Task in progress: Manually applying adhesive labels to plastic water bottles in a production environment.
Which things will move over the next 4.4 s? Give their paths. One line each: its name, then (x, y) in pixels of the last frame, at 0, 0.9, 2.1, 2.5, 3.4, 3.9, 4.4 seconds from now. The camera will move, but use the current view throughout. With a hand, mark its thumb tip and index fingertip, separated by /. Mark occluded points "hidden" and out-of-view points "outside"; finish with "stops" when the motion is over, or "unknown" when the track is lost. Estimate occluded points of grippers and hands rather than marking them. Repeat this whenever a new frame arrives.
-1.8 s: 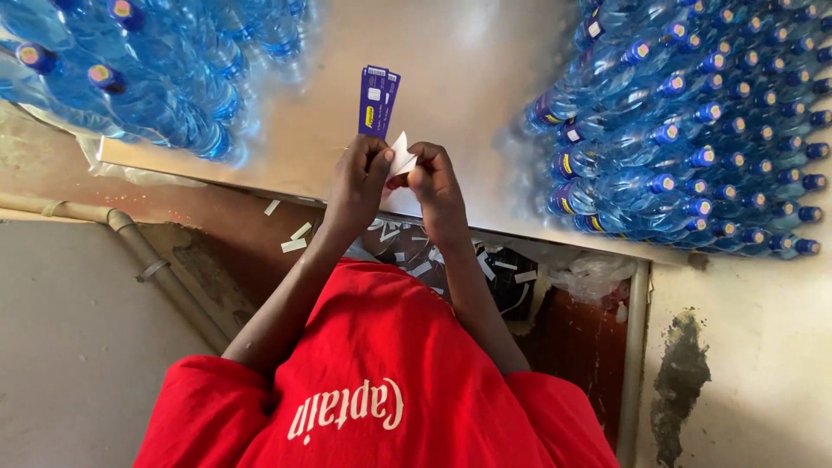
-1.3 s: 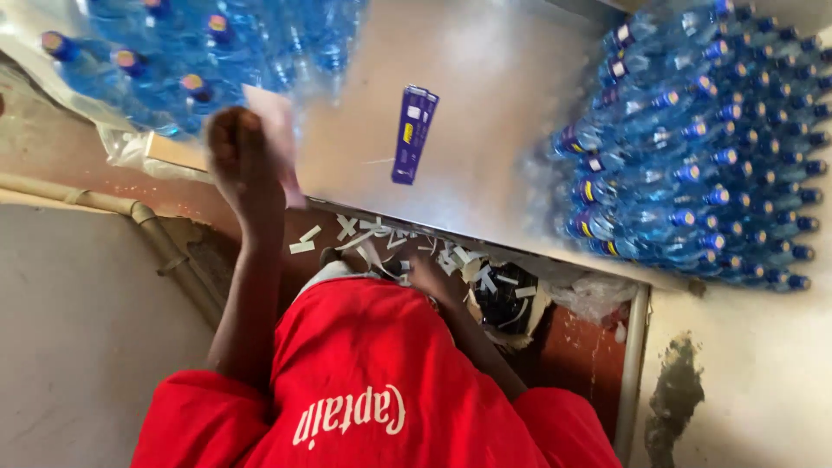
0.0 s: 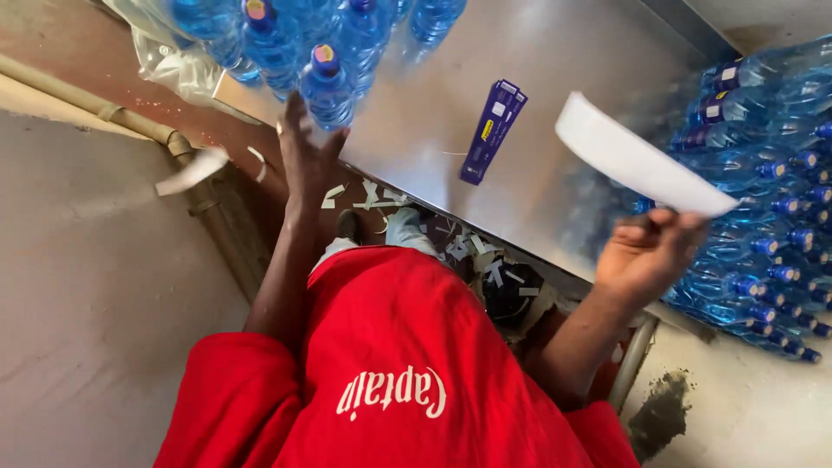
purple adhesive label: (637, 159) (445, 143) (465, 156) (448, 153) (411, 171) (448, 181) (477, 210)
blue plastic water bottle: (328, 91) (455, 129) (471, 130) (456, 135) (422, 145) (478, 130) (523, 156)
left hand: (347, 129)/(293, 89) (437, 185)/(438, 151) (434, 172)/(422, 176) (415, 161)/(411, 166) (378, 171)/(377, 179) (424, 168)/(436, 157) (454, 175)/(463, 168)
right hand: (689, 220)/(704, 198) (466, 174)/(467, 170) (471, 177)/(467, 185) (450, 171)/(446, 172) (423, 124)/(428, 125) (521, 107)/(455, 84) (531, 124)/(499, 103)

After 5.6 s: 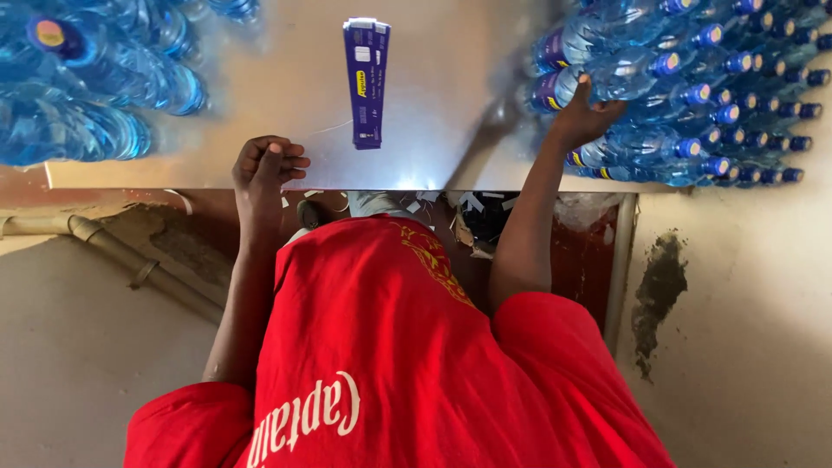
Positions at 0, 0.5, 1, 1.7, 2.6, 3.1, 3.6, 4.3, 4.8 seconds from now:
purple adhesive label: (367, 82) (365, 80) (379, 82) (337, 196) (386, 169) (313, 266) (231, 217) (252, 178) (297, 204)
blue plastic water bottle: hidden (142, 72) (142, 72) (142, 72) (142, 72) (142, 72) (142, 72) (142, 72) (163, 67)
left hand: (276, 144)/(287, 148) (297, 159)/(308, 158) (286, 150)/(297, 150) (367, 111)/(348, 94) (303, 112)/(293, 123) (377, 177)/(370, 141) (254, 119)/(265, 125) (356, 204)/(314, 148) (191, 53)/(100, 71)
right hand: (588, 75)/(619, 90) (357, 105)/(390, 95) (394, 94)/(395, 106) (417, 124)/(413, 103) (492, 124)/(499, 123) (409, 168)/(412, 169) (375, 161)/(385, 159) (339, 176)/(347, 154) (389, 200)/(392, 191)

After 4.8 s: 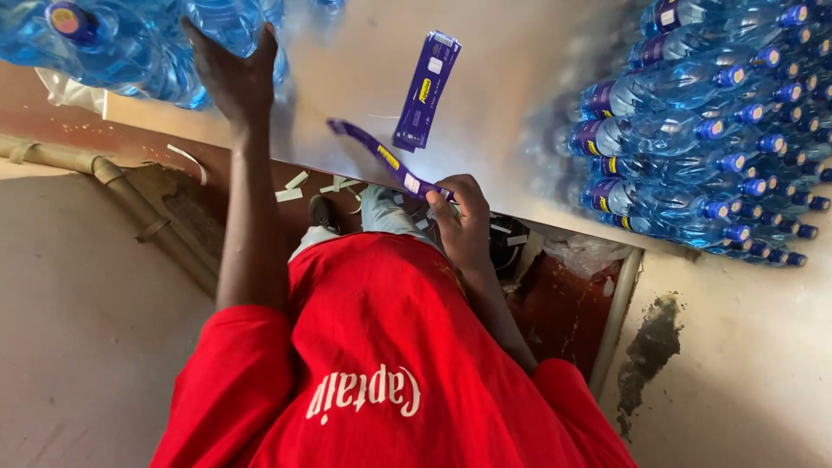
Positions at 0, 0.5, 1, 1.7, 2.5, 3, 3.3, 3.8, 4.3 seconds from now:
purple adhesive label: (387, 157) (352, 148) (360, 178) (362, 189) (340, 193) (336, 184) (361, 194) (390, 192) (424, 210)
blue plastic water bottle: (239, 29) (358, 135) (375, 139) (376, 141) (349, 155) (362, 150) (371, 141) (417, 123) (484, 155)
left hand: (268, 23)/(179, 18) (345, 147)/(342, 142) (347, 172)/(344, 169) (356, 190)/(341, 178) (325, 188)/(330, 190) (330, 176)/(320, 174) (332, 176)/(331, 185) (374, 165)/(378, 148) (445, 186)/(435, 157)
right hand: (432, 195)/(433, 187) (394, 146)/(389, 143) (402, 179)/(398, 179) (399, 179)/(400, 182) (376, 168)/(363, 171) (350, 131)/(359, 130) (405, 111)/(344, 124) (466, 97)/(387, 80) (492, 168)/(464, 139)

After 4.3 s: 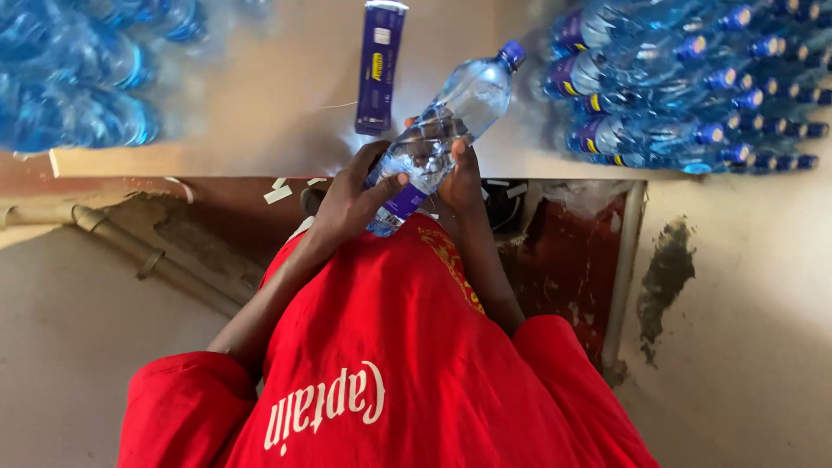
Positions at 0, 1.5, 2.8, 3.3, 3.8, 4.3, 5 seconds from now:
purple adhesive label: (400, 198) (559, 116) (559, 116) (559, 116) (559, 116) hidden hidden
blue plastic water bottle: (445, 133) (608, 113) stops
purple adhesive label: (378, 68) (378, 68) (382, 96) (367, 143) (364, 144) (477, 120) (411, 184)
white backing paper strip: hidden hidden hidden hidden (377, 70) (400, 120) (238, 204)
left hand: (409, 176)/(396, 144) (341, 153)/(337, 143) (357, 64)/(357, 73) (365, 105)/(372, 102) (359, 133)/(350, 131) (334, 157)/(318, 159) (388, 208)/(397, 183)
right hand: (461, 139)/(427, 113) (551, 116)/(571, 127) (383, 143)/(376, 123) (381, 122)/(376, 118) (380, 131)/(378, 138) (522, 133)/(536, 122) (428, 176)/(424, 171)

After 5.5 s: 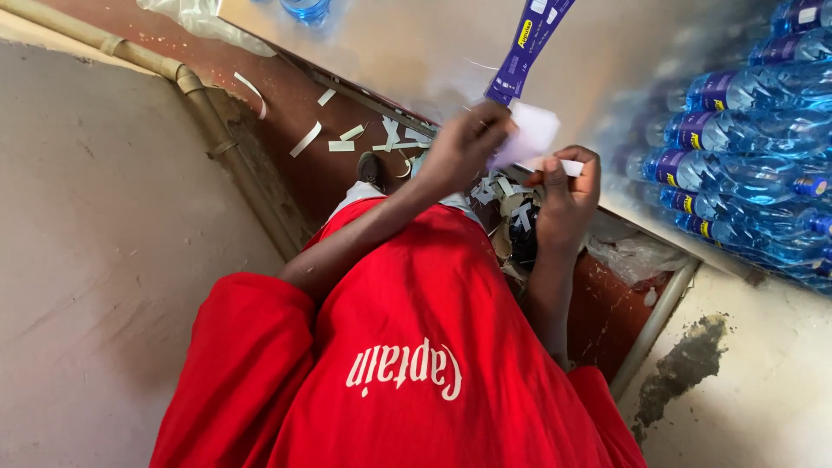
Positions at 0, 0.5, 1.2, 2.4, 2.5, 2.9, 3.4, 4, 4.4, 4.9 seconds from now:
purple adhesive label: (526, 134) (437, 45) (459, 150) (445, 130) (443, 131) (436, 128) (400, 128) (404, 130) (438, 140) (480, 149)
blue plastic water bottle: (306, 9) (306, 9) hidden (466, 74) (465, 77) (451, 87) (417, 92) (434, 92) (467, 79) (554, 80)
left hand: (506, 127)/(510, 119) (451, 113)/(450, 85) unknown
right hand: (552, 159)/(556, 157) (502, 178)/(494, 165) (520, 152)/(512, 149) (486, 124)/(484, 126) (485, 123)/(483, 126) (477, 116)/(476, 114) (442, 105)/(430, 111) (436, 56)/(435, 68) (513, 32)/(445, 27) (564, 92)/(524, 62)

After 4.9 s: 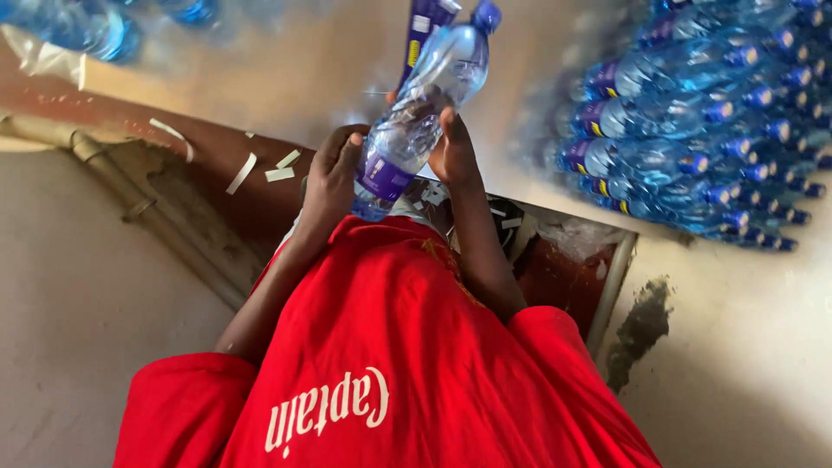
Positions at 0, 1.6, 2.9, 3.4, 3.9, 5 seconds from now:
purple adhesive label: hidden (440, 10) (506, 57) (525, 81) (699, 343) (486, 166)
white backing paper strip: hidden hidden hidden hidden (503, 149) (482, 39)
right hand: (446, 113)/(408, 85) (499, 81)/(494, 73) (544, 68)/(548, 51) (553, 70)/(543, 71) (697, 390)/(691, 391) (520, 147)/(532, 141)

